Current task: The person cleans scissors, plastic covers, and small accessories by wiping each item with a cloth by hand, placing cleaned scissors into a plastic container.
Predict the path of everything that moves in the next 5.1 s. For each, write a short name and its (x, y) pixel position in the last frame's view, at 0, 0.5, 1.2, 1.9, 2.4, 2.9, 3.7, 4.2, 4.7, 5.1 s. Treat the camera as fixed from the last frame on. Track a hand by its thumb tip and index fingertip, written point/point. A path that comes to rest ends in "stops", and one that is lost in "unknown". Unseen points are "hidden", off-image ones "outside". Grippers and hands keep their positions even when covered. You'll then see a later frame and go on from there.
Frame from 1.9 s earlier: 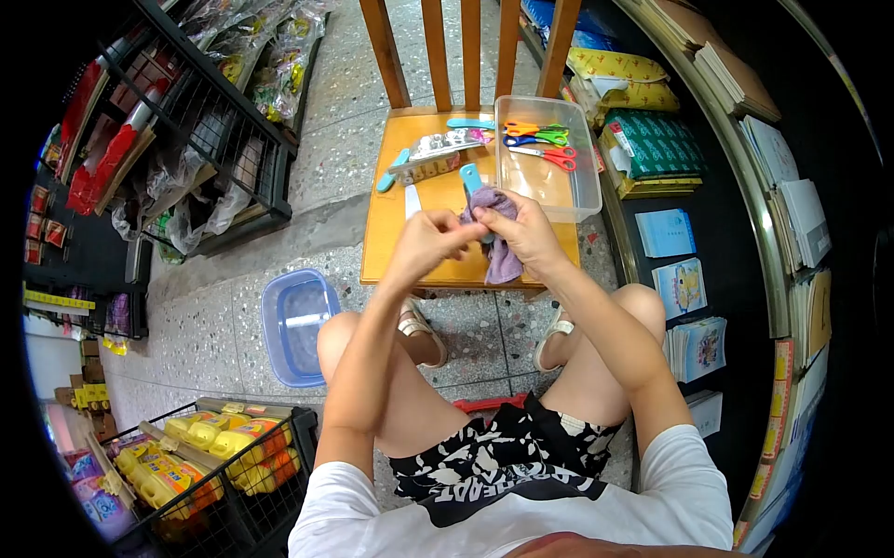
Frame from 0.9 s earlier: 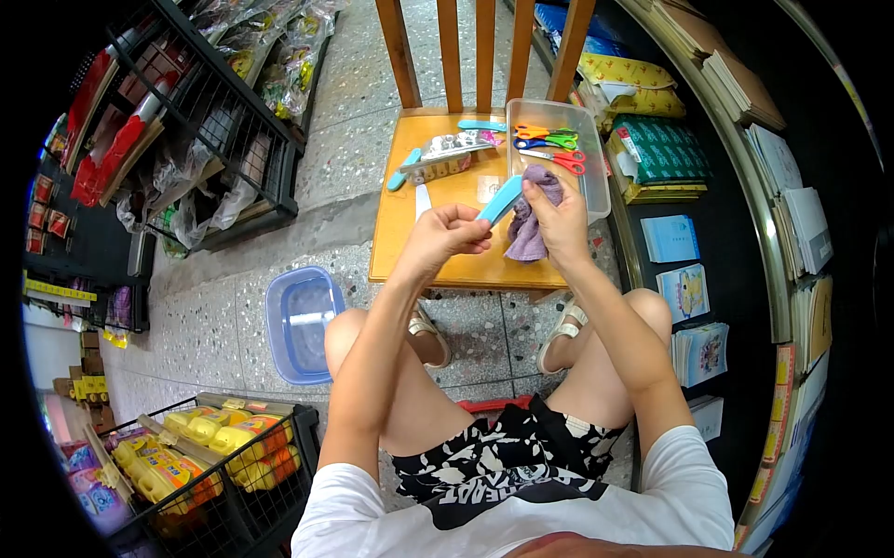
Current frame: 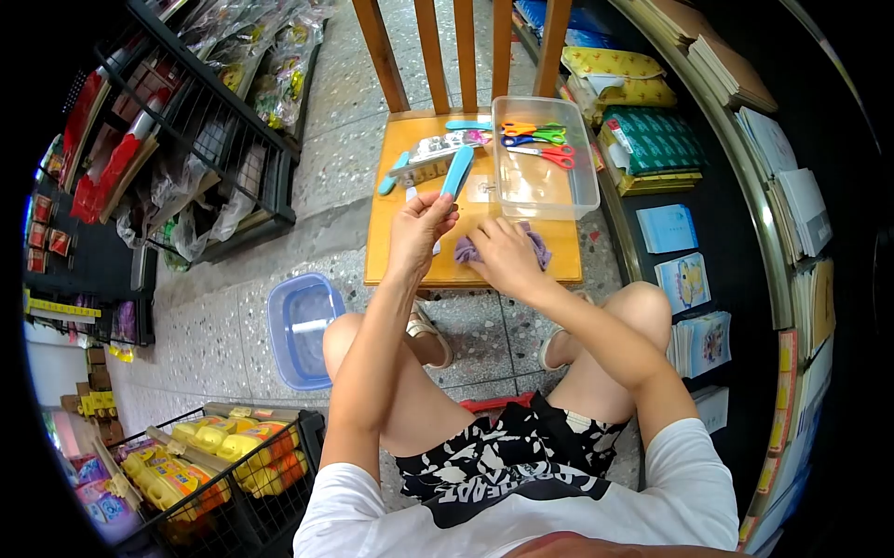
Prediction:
purple cloth: (503, 247) (507, 254) (507, 254) (507, 254) (507, 254) (494, 249) (435, 219) (428, 207) (486, 209) (467, 207)
light blue folding knife: (455, 174) (502, 175) (524, 164) (514, 177) stops
light blue folding knife: (394, 173) (394, 173) (394, 173) (394, 173) (394, 173) (392, 174) (448, 183) (445, 180) (441, 196) (430, 192)
left hand: (446, 196)/(446, 196) (482, 191)/(484, 188) (501, 173)/(507, 173) (493, 172)/(507, 174) (371, 167)/(366, 160) (388, 188)/(380, 184) (424, 214)/(415, 193) (425, 214)/(411, 195) (426, 217)/(412, 196) (409, 193)/(418, 197)
right hand: (476, 263)/(475, 240) (540, 166)/(535, 152) (530, 150)/(532, 140) (527, 160)/(520, 150) (488, 204)/(480, 192) (482, 273)/(465, 256) (440, 233)/(427, 210) (443, 221)/(427, 198) (466, 179)/(463, 166) (465, 202)/(463, 176)

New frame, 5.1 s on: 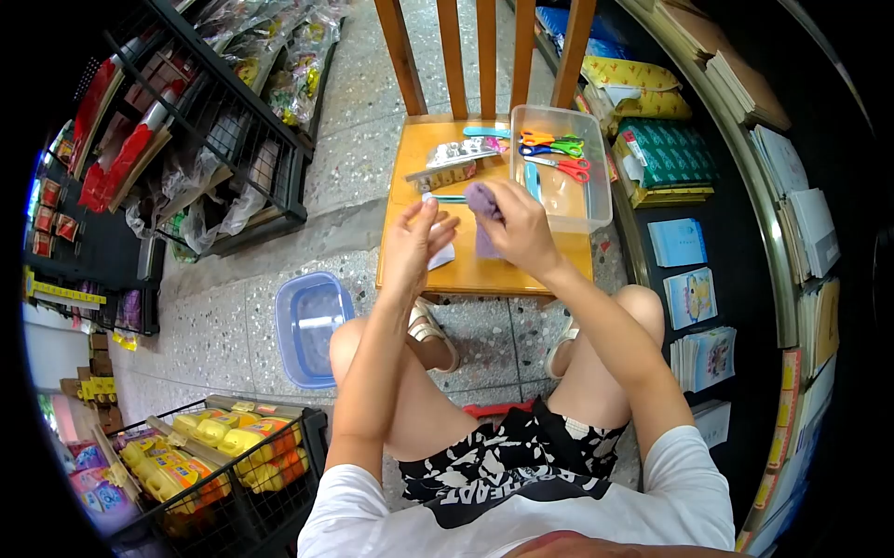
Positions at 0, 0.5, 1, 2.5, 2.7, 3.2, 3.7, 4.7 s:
purple cloth: (485, 216) (472, 241) (482, 211) (484, 252) (488, 254) (506, 263) stops
light blue folding knife: (448, 199) (453, 189) (474, 208) (448, 194) (446, 197) (462, 186) (547, 175) (548, 183)
left hand: (427, 200)/(435, 204) (446, 210)/(451, 198) (472, 237)/(476, 213) (457, 227)/(459, 212) (452, 228)/(453, 216) (466, 219)/(469, 206) (543, 208)/(545, 196) (529, 148)/(544, 166)
right hand: (484, 212)/(483, 186) (480, 244)/(466, 221) (488, 219)/(473, 194) (488, 232)/(469, 216) (488, 237)/(472, 221) (490, 205)/(484, 183) (556, 160)/(549, 146) (557, 172)/(554, 164)

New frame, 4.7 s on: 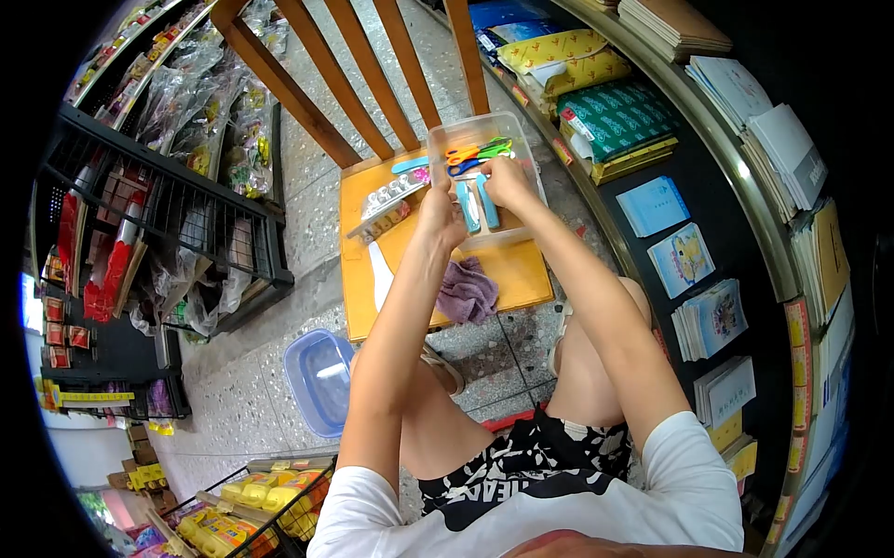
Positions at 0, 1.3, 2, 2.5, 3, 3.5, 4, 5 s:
purple cloth: (467, 290) (467, 290) (467, 290) (467, 290) (467, 290) (467, 290) (467, 290) (435, 245)
light blue folding knife: (487, 202) (528, 213) (529, 193) stops
light blue folding knife: (467, 206) (505, 202) stops
light blue folding knife: (411, 165) (411, 165) (414, 164) (413, 158) (392, 178) (407, 224) (393, 234) (362, 245)
left hand: (444, 173)/(463, 186) (458, 167)/(493, 182) (395, 166)/(393, 156) (402, 168)/(398, 158) (379, 197)/(371, 184) (401, 247)/(387, 226) (371, 249)/(379, 244) (340, 254)/(347, 252)
right hand: (488, 183)/(484, 176) (497, 172)/(485, 164) (452, 172)/(436, 160) (454, 173)/(439, 163) (427, 167)/(425, 158) (421, 205)/(413, 196) (414, 223)/(409, 212) (428, 248)/(406, 234)

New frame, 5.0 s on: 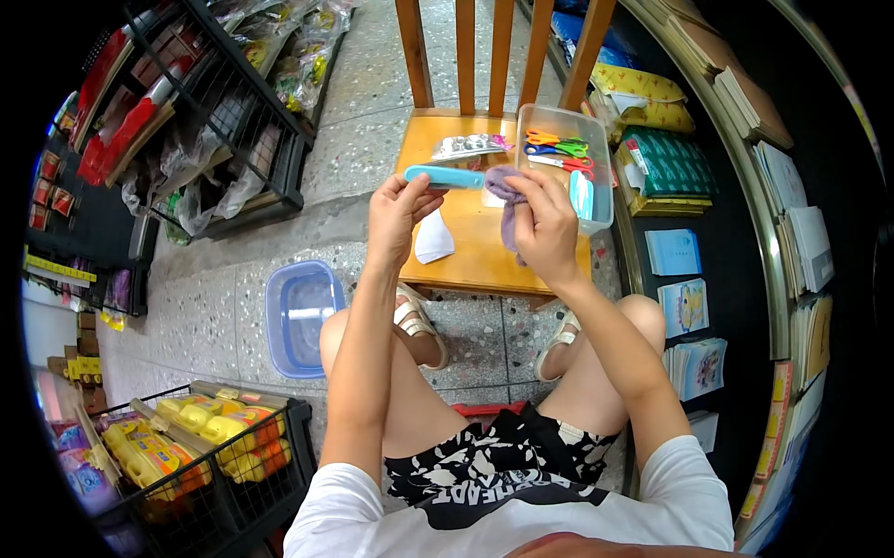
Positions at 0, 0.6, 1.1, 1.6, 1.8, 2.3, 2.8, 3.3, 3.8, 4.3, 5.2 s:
purple cloth: (508, 206) (477, 209) (494, 225) (504, 232) (503, 215) (476, 214) (483, 234) (501, 264) (495, 210) (492, 224) (477, 244)
light blue folding knife: (444, 177) (455, 187) (464, 196) (455, 195) (472, 214) (480, 238) (453, 207) (461, 205) (470, 201) (473, 221) (442, 205)
left hand: (424, 176)/(427, 178) (475, 207)/(473, 200) (457, 197)/(457, 193) (438, 181)/(437, 183) (461, 197)/(459, 198) (451, 193)/(468, 204) (427, 182)/(443, 193) (430, 175)/(450, 183) (447, 178)/(463, 181) (456, 197)/(474, 203) (421, 186)/(443, 189)
right hand: (527, 201)/(515, 180) (489, 217)/(471, 200) (507, 217)/(497, 212) (519, 221)/(502, 218) (516, 209)/(495, 193) (487, 229)/(464, 208) (492, 246)/(470, 235) (491, 219)/(482, 219) (492, 222)/(495, 199) (490, 228)/(478, 212) (477, 250)/(461, 241)

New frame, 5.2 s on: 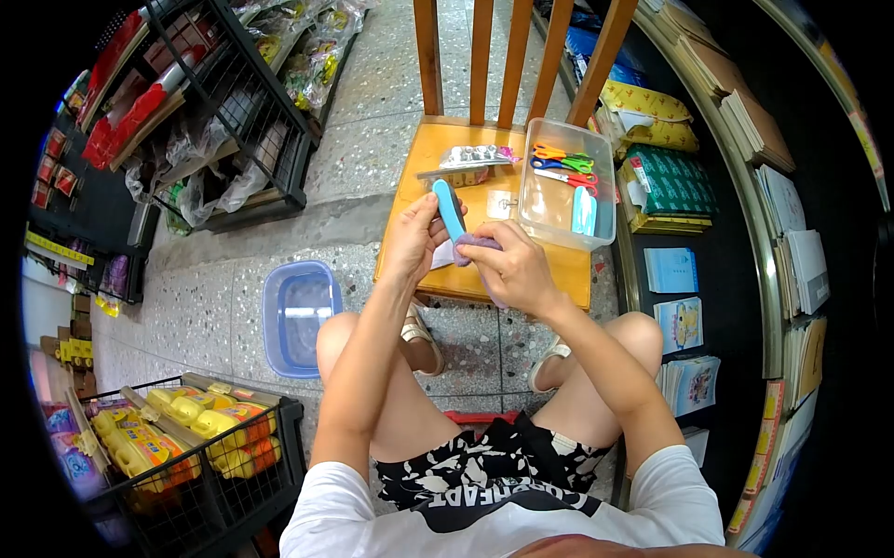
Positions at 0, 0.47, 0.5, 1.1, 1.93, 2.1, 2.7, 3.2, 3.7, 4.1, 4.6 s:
purple cloth: (481, 254) (505, 215) (505, 215) (494, 250) (509, 271) (509, 271) (509, 271) (509, 271) (509, 271) (485, 259) (484, 251)
light blue folding knife: (450, 213) (474, 237) (474, 237) (451, 213) (516, 188) (548, 182) (595, 203) (592, 217) stops
left hand: (430, 193)/(452, 197) (465, 209)/(483, 217) (464, 209)/(483, 217) (432, 190)/(453, 192) (499, 170)/(514, 165) (540, 171)/(549, 160) (595, 196)/(599, 192) (595, 209)/(589, 198) (541, 185)/(535, 176) (441, 253)/(419, 250) (430, 257)/(417, 239)
right hand: (482, 260)/(467, 251) (507, 225)/(496, 212) (507, 226)/(495, 213) (487, 260)/(481, 254) (526, 228)/(533, 218) (552, 221)/(562, 210) (625, 224)/(621, 211) (623, 228)/(619, 211) (620, 222)/(623, 204) (505, 284)/(505, 248) (498, 283)/(494, 250)

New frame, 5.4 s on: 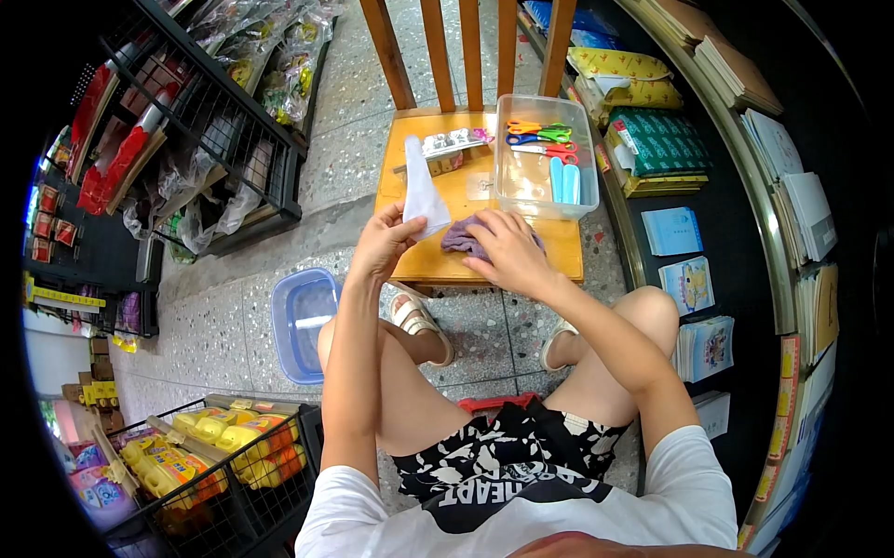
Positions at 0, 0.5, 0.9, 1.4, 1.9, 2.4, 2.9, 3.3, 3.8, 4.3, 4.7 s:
purple cloth: (475, 239) (474, 232) (446, 252) (451, 205) (455, 182) (425, 214) (445, 241) (484, 232) (521, 235) (514, 237) (508, 236)
white plastic scissor cover: (422, 194) (426, 239) (428, 221) (417, 248) (422, 245) (409, 251) (415, 258) (425, 247) (432, 241) (447, 236) (436, 233)
left hand: (423, 217)/(421, 203) (421, 257)/(416, 241) (409, 264)/(401, 237) (403, 268)/(393, 235) (406, 256)/(411, 249) (398, 260)/(389, 237) (408, 267)/(403, 242) (408, 268)/(404, 240) (403, 265)/(399, 235) (436, 242)/(440, 223) (423, 216)/(422, 210)
right hand: (474, 259)/(472, 229) (487, 244)/(473, 227) (434, 262)/(421, 255) (438, 215)/(436, 208) (457, 195)/(440, 170) (430, 230)/(410, 210) (431, 256)/(429, 244) (468, 246)/(470, 234) (509, 247)/(510, 236) (506, 249)/(507, 237) (508, 249)/(502, 233)

